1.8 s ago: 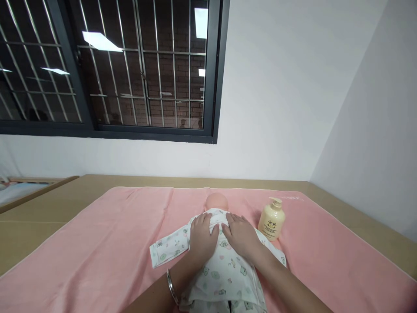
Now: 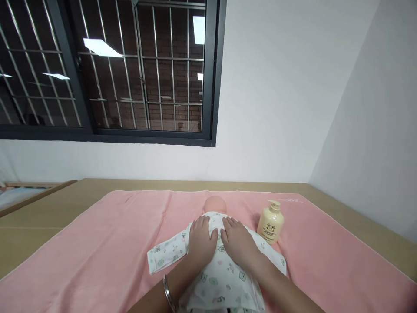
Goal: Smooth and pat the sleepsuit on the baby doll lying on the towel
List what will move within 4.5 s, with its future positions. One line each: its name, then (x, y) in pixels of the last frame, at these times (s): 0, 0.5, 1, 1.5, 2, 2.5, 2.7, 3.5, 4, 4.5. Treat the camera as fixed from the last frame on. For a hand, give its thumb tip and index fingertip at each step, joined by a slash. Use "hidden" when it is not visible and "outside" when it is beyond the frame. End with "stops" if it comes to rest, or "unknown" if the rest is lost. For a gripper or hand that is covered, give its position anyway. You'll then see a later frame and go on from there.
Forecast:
left hand: (213, 229)/(210, 217) (212, 229)/(211, 221) (207, 226)/(207, 215) (205, 226)/(205, 215) (208, 229)/(210, 221) (208, 223)/(210, 217) (217, 210)/(219, 204) (252, 199)/(262, 206) (255, 204)/(269, 209) (235, 209)/(259, 220)
right hand: (223, 229)/(222, 219) (223, 227)/(224, 215) (223, 224)/(223, 204) (217, 230)/(214, 216) (228, 222)/(220, 212) (276, 203)/(269, 201) (278, 205)/(269, 203) (281, 209)/(267, 199) (276, 216)/(265, 200) (243, 206)/(239, 194)

